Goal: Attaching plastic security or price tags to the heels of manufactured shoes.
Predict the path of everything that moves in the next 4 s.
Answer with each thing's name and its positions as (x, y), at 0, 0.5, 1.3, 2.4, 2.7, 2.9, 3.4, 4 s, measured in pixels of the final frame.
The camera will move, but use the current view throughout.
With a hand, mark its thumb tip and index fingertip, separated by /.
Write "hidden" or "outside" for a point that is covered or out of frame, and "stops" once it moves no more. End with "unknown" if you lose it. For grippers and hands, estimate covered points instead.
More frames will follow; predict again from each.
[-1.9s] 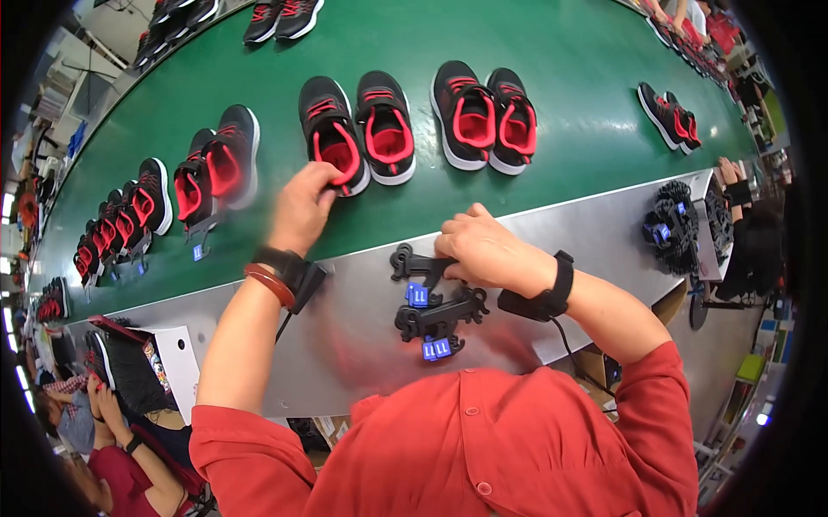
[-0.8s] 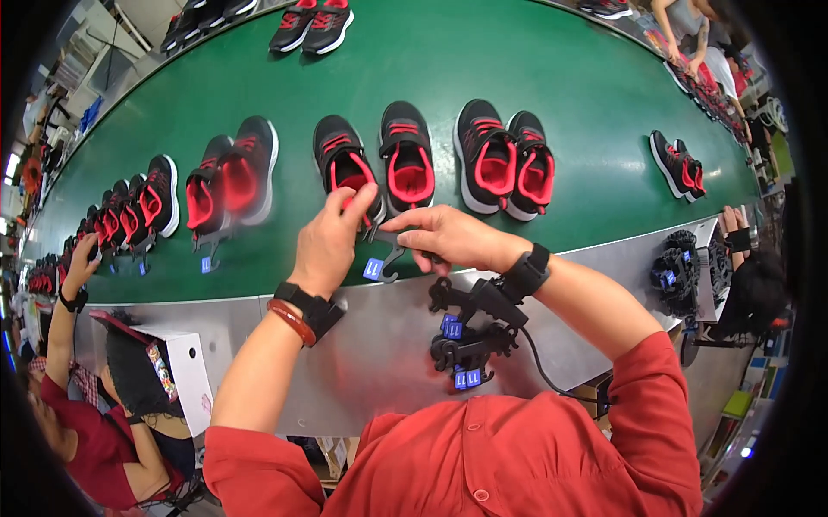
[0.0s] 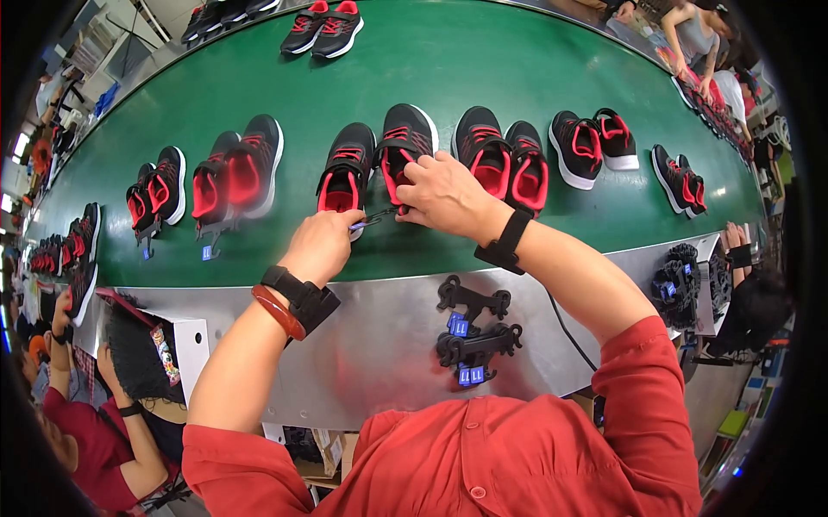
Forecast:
black and red sneaker: (345, 174) (351, 165) (313, 182) stops
black and red sneaker: (481, 153) (481, 153) (481, 159) (455, 168) (445, 171) (434, 174) (421, 175) (416, 160)
black and red sneaker: (525, 168) (525, 168) (525, 168) (525, 168) (489, 172) (482, 163) (488, 150) (461, 162)
black plastic hanger tag with blue label: (373, 220) (343, 237) stops
black plastic hanger tag with blue label: (474, 299) (474, 299) (492, 243) (440, 237) (435, 225) (434, 222) (425, 218) (398, 218)
left hand: (345, 230)/(358, 218) (331, 223)/(361, 195) (443, 223)/(447, 218) (417, 238)/(431, 215) (399, 234)/(416, 219) (398, 232)/(410, 220) (388, 228)/(399, 217) (368, 224)/(398, 205)
right hand: (404, 215)/(411, 200) (443, 237)/(431, 213) (499, 254)/(495, 249) (472, 217)/(463, 201) (466, 230)/(463, 204) (460, 220)/(471, 204) (451, 218)/(458, 202) (441, 213)/(427, 181)

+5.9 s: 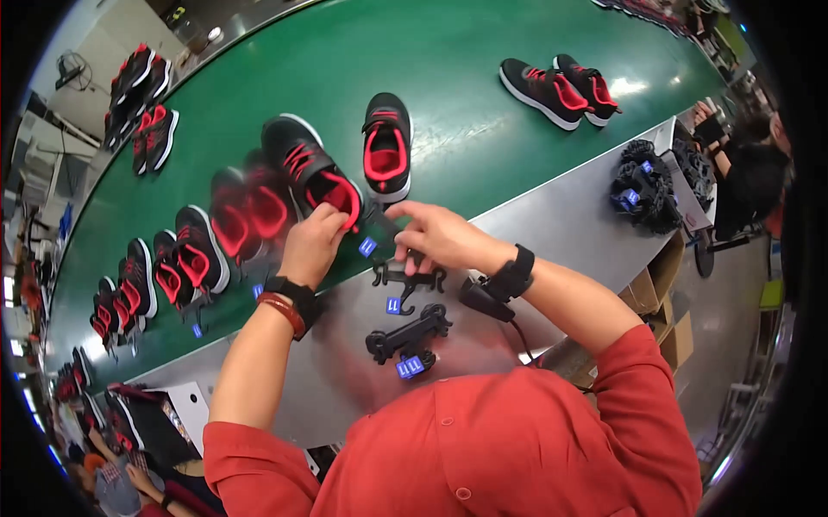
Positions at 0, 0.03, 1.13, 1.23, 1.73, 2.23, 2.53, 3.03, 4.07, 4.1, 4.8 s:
black and red sneaker: (310, 174) (307, 175) (295, 194) (290, 186) (269, 199) (264, 194) (261, 195) (255, 201) (239, 207) (239, 206) (222, 228)
black and red sneaker: (387, 146) (387, 146) (346, 158) (346, 148) (328, 155) (308, 175) (305, 177) (297, 184) (277, 191) (276, 191) (247, 205)
black and red sneaker: (543, 93) (543, 93) (543, 93) (543, 93) (543, 93) (543, 93) (510, 92) (487, 110) (344, 142) stops
black and red sneaker: (586, 89) (586, 89) (586, 89) (586, 89) (586, 89) (586, 89) (576, 89) (513, 83) (406, 130) stops
black plastic hanger tag with blue label: (384, 233) (379, 233) (310, 232) (304, 218) (287, 231) (298, 239) (291, 242) (284, 246) (256, 261) (256, 263) hidden
black plastic hanger tag with blue label: (409, 278) (409, 278) (409, 278) (409, 278) (409, 278) (409, 278) (409, 278) (409, 278) (409, 278) (388, 281) (387, 191)
left hand: (343, 230)/(345, 222) (342, 230)/(344, 222) (285, 250)/(292, 231) (292, 247)/(299, 229) (286, 249)/(296, 234) (277, 252)/(287, 238) (274, 252)/(283, 241) (272, 257)/(280, 246) (251, 262)/(265, 239) (251, 261)/(263, 236) (340, 179)/(344, 167)
right hand: (399, 240)/(387, 227) (397, 240)/(385, 225) (338, 223)/(339, 201) (344, 216)/(351, 194) (336, 222)/(343, 200) (356, 185)/(336, 163) (509, 101)/(525, 79) (519, 122)/(518, 113) (400, 256)/(385, 232) (402, 275)/(385, 247) (399, 207)/(397, 202)

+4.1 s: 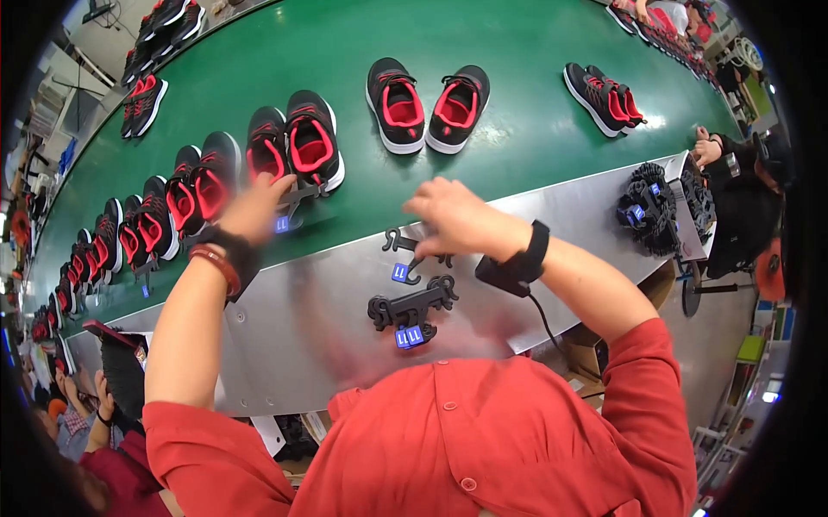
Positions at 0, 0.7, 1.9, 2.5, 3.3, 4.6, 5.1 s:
black and red sneaker: (268, 150) (198, 188) stops
black and red sneaker: (313, 141) (239, 172) stops
black and red sneaker: (395, 106) (389, 107) (353, 120) (337, 128) (317, 122) (294, 132) (287, 143)
black and red sneaker: (458, 109) (458, 109) (430, 105) (420, 105) (362, 119) (338, 124) (329, 134)
black and red sneaker: (593, 100) (593, 100) (593, 100) (593, 100) (587, 95) (404, 120) (404, 120)
black and red sneaker: (617, 100) (617, 100) (617, 100) (617, 100) (632, 93) (451, 112) (451, 112)
black and red sneaker: hidden hidden (618, 88) (618, 88) (618, 88) (518, 101) (494, 107)
black and red sneaker: hidden hidden (635, 91) (635, 91) (635, 91) (554, 106) (532, 102)
black plastic hanger tag with blue label: (296, 198) hidden (230, 185) stops
black plastic hanger tag with blue label: (418, 246) (430, 163) (374, 167) (367, 174) (310, 196) (314, 210) (313, 191)
left hand: (271, 207)/(289, 183) (380, 142)/(387, 131) (343, 176)/(360, 164) (336, 187)/(355, 176) (301, 198)/(313, 182) (292, 208)/(306, 190) (288, 203)/(301, 186)
right hand: (425, 245)/(413, 216) (437, 178)/(433, 175) (422, 158)/(427, 136) (395, 165)/(404, 151) (590, 89)/(597, 84) (540, 123)/(544, 112) (515, 127)/(523, 101)

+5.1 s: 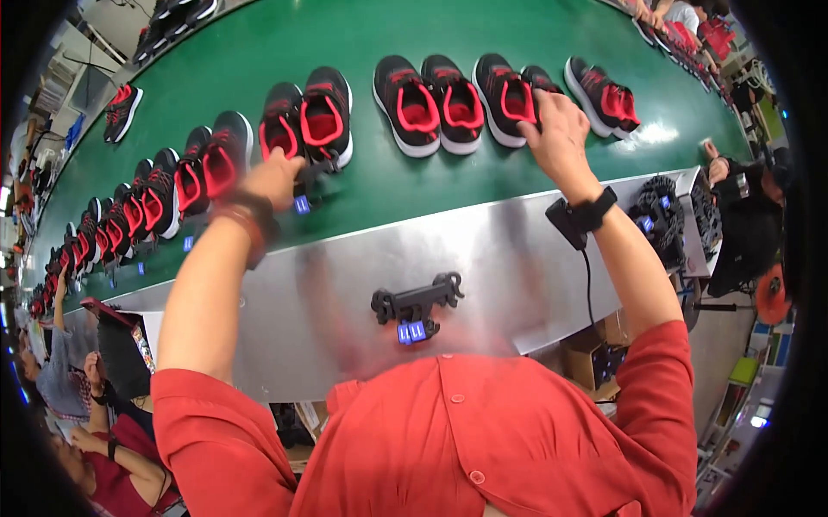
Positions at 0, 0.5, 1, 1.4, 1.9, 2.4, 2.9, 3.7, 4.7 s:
black and red sneaker: (406, 106) (406, 106) (385, 115) (376, 113) (366, 111) (356, 113) (347, 117) (334, 122) (324, 127)
black plastic hanger tag with blue label: (312, 177) (252, 196) (187, 220) stops
black plastic hanger tag with blue label: (417, 299) (419, 302) (410, 303) (445, 215) (445, 210) (447, 207) (453, 205) (462, 202) (428, 212)
left hand: (283, 188)/(297, 171) (323, 170)/(339, 149) (382, 164)/(386, 147) (377, 165)/(376, 151) (371, 171)/(368, 157) (364, 173)/(359, 159) (353, 174)/(351, 161) (343, 177)/(341, 164) (329, 172)/(327, 159)
right hand: (524, 123)/(534, 96) (444, 307)/(437, 290) (416, 295)/(417, 291) (452, 209)/(442, 216) (450, 208)/(439, 215) (453, 205)/(442, 210) (455, 201)/(437, 211) (467, 200)/(446, 208) (431, 202)/(427, 212)

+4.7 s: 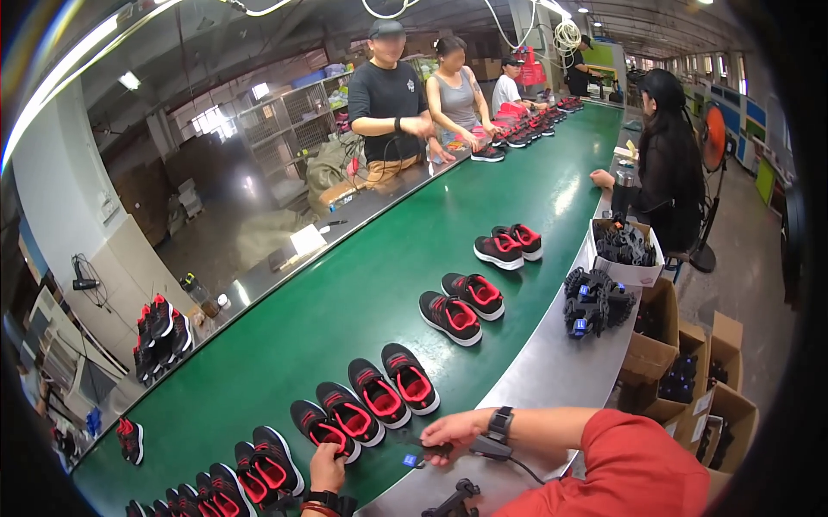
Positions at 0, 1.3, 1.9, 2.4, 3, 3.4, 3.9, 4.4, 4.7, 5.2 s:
black and red sneaker: (323, 430) (302, 439) (306, 440) (308, 449) (289, 453) (271, 472) stops
black and red sneaker: (351, 414) (351, 414) (351, 414) (341, 407) (318, 427) (300, 447) stops
black and red sneaker: (379, 393) (379, 393) (379, 393) (379, 393) (379, 393) (379, 393) (348, 405) (357, 407) (341, 423) (341, 417)
black and red sneaker: (410, 377) (410, 377) (410, 377) (410, 377) (410, 377) (410, 377) (375, 395) (382, 390) stops
black plastic hanger tag with blue label: (424, 450) (374, 465) (360, 474) (345, 463) (329, 474) (318, 486) (302, 502) stops
black plastic hanger tag with blue label: (450, 501) (450, 501) (450, 501) (450, 501) (450, 501) (450, 501) (459, 498) (420, 433) (402, 438) (391, 456)
left hand: (345, 457)/(338, 449) (329, 476)/(325, 469) (334, 479)/(332, 458) (317, 492)/(324, 476) (307, 497)/(314, 470) (372, 456)/(364, 428) (397, 423)/(382, 414) (372, 434)/(373, 423) (375, 448)/(372, 440) (365, 447)/(366, 436)
right hand: (422, 442)/(425, 449) (358, 475)/(355, 466) (342, 474)/(339, 477) (351, 456)/(340, 446) (334, 449)/(318, 441) (445, 479)/(440, 473) (471, 498)/(470, 488) (434, 432)/(425, 430) (419, 438)/(407, 431) (403, 446)/(395, 450)

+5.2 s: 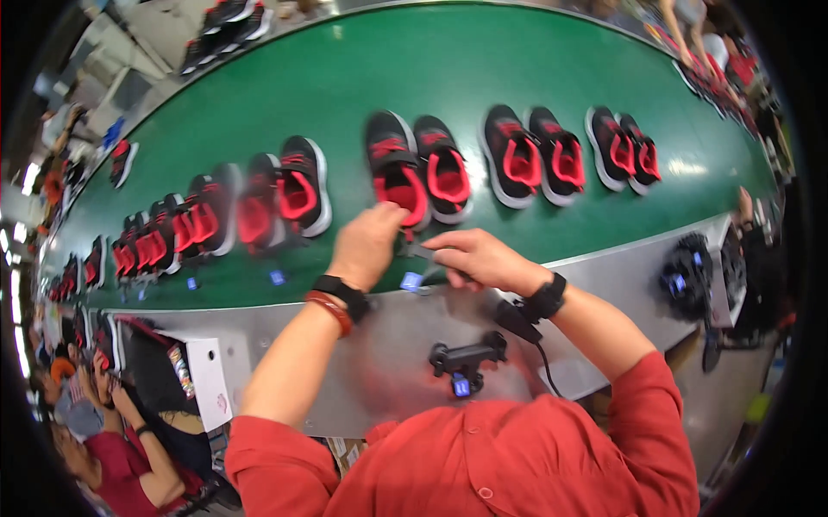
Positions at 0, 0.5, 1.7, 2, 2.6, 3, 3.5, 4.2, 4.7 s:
black and red sneaker: (396, 169) (376, 188) (329, 190) (309, 194) stops
black and red sneaker: (442, 169) (445, 170) (363, 186) stops
black and red sneaker: (511, 156) (511, 156) (511, 156) (446, 161) (437, 162) (413, 171) (427, 176) (411, 177) (392, 178)
black and red sneaker: (556, 156) (556, 156) (556, 156) (556, 156) (556, 156) (556, 156) (556, 156) (472, 164) (448, 173)
black plastic hanger tag with blue label: (424, 261) (394, 242) (342, 246) stops
black plastic hanger tag with blue label: (467, 354) (467, 354) (467, 354) (436, 360) (444, 357) (464, 259) (449, 250) (447, 223) (435, 227)
left hand: (396, 224)/(407, 211) (386, 243)/(406, 224) (348, 231)/(359, 208) (412, 216)/(432, 195) (433, 222)/(441, 210) (435, 238)/(439, 227) (438, 245)/(459, 215) (414, 232)/(432, 218) (386, 214)/(408, 189)
right hand: (441, 254)/(426, 250) (464, 228)/(449, 196) (462, 287)/(451, 275) (453, 353)/(444, 333) (460, 347)/(465, 342) (479, 270)/(472, 250) (478, 238)/(466, 230) (472, 223)/(477, 209) (475, 301)/(469, 280)

